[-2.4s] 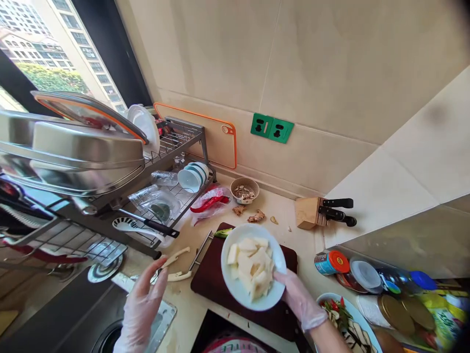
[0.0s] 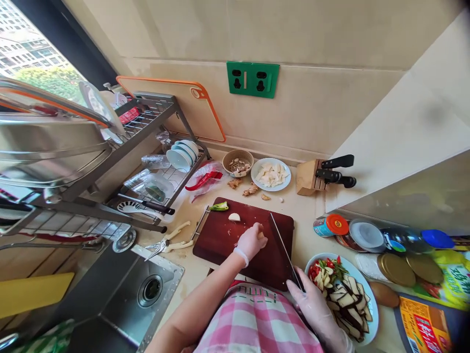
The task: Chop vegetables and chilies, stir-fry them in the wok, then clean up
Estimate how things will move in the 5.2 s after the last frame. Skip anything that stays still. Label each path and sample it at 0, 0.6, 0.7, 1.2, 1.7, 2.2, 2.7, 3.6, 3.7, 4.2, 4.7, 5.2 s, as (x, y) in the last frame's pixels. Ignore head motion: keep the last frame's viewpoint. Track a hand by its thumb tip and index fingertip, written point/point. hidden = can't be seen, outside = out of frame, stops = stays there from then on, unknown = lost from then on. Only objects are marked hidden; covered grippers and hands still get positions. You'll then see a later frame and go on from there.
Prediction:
steel cleaver with black handle: (283, 248) (274, 250) (273, 249) (271, 251) (276, 246) (272, 248) (278, 246) (278, 252) stops
right hand: (290, 281)/(288, 267) (287, 279)/(285, 270) (287, 279)/(283, 270) (285, 279)/(281, 276) (290, 273)/(288, 271) (286, 276)/(283, 276) (291, 275)/(289, 272) (293, 283)/(289, 282) (291, 281)/(288, 279) (291, 277)/(288, 279) (291, 281)/(288, 283) (290, 277)/(288, 276)

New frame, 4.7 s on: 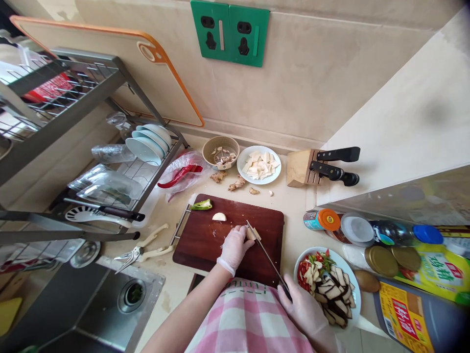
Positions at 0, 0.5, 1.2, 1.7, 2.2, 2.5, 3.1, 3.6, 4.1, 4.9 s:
right hand: (280, 284)/(277, 283) (279, 280)/(277, 276) (278, 286)/(276, 287) (280, 284)/(277, 286) (281, 288)/(278, 290) (281, 289)/(277, 290) (279, 291)/(276, 294) (282, 292)/(278, 294) (279, 279)/(275, 279) (281, 287)/(278, 284)

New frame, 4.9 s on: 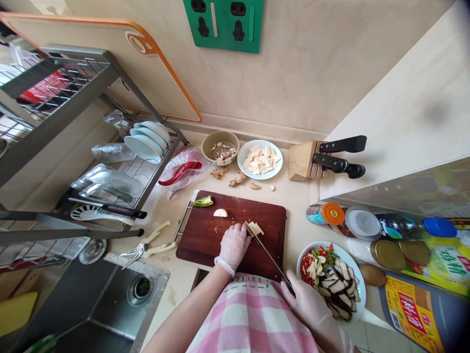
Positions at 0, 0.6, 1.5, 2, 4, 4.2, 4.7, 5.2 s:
steel cleaver with black handle: (266, 251) (265, 249) (268, 260) (290, 271) (282, 230) (278, 230) (270, 235) (266, 234)
white mushroom chunk: (220, 213) (220, 213) (220, 213) (220, 213) (238, 215) (254, 222) (259, 235) (259, 236)
left hand: (249, 236)/(246, 228) (236, 236)/(236, 229) (257, 242)/(266, 219) (249, 243)/(267, 222) (237, 216)/(239, 216) (253, 226)/(255, 218) (257, 243)/(254, 231) (257, 243)/(255, 233)
right hand: (284, 282)/(281, 279) (280, 282)/(277, 280) (306, 289)/(293, 272) (296, 305)/(297, 319) (287, 254)/(288, 248) (288, 257)/(287, 251) (283, 268)/(280, 259) (278, 264)/(275, 262)

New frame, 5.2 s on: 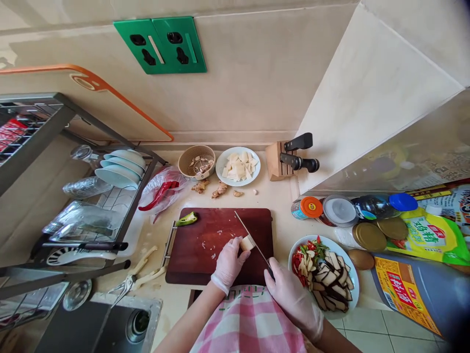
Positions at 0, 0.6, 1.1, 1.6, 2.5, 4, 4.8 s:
steel cleaver with black handle: (253, 240) (250, 237) (247, 232) (247, 237) (245, 239) (240, 235) (241, 237)
right hand: (267, 268)/(265, 267) (267, 267)/(265, 265) (262, 259)/(260, 260) (263, 267)/(262, 267) (263, 267)/(262, 268) (258, 260)/(258, 263) (261, 264)/(260, 266)

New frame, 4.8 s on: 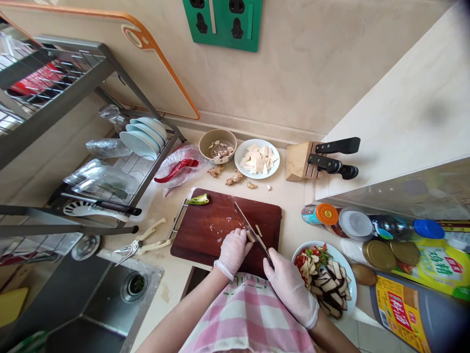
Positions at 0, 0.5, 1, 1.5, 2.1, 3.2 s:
left hand: (249, 242)/(245, 236) (249, 243)/(245, 237) (247, 243)/(245, 238) (248, 242)/(246, 238) (240, 236)/(239, 234) (245, 232)/(261, 210)
right hand: (268, 258)/(265, 259) (265, 253)/(264, 255) (266, 256)/(264, 260) (264, 255)/(263, 258) (264, 256)/(263, 249) unknown

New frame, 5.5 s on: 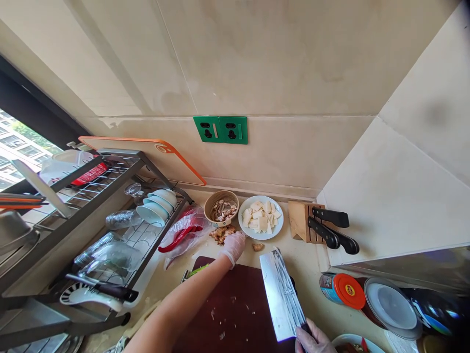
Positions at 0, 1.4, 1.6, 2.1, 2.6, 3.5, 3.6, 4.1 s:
steel cleaver with black handle: hidden (281, 322) (275, 320) (251, 326) (253, 316) (257, 309) (258, 307) (254, 298)
green pepper piece: (198, 271) (217, 285) (225, 301) (232, 312) (236, 307) (244, 301) (244, 301) (245, 297)
left hand: (240, 241)/(240, 240) (208, 297)/(210, 285) (216, 317)/(219, 305) (234, 341)/(223, 312) (237, 326)/(224, 308) (237, 318)/(233, 307) (236, 315)/(234, 303) (242, 315)/(234, 302)

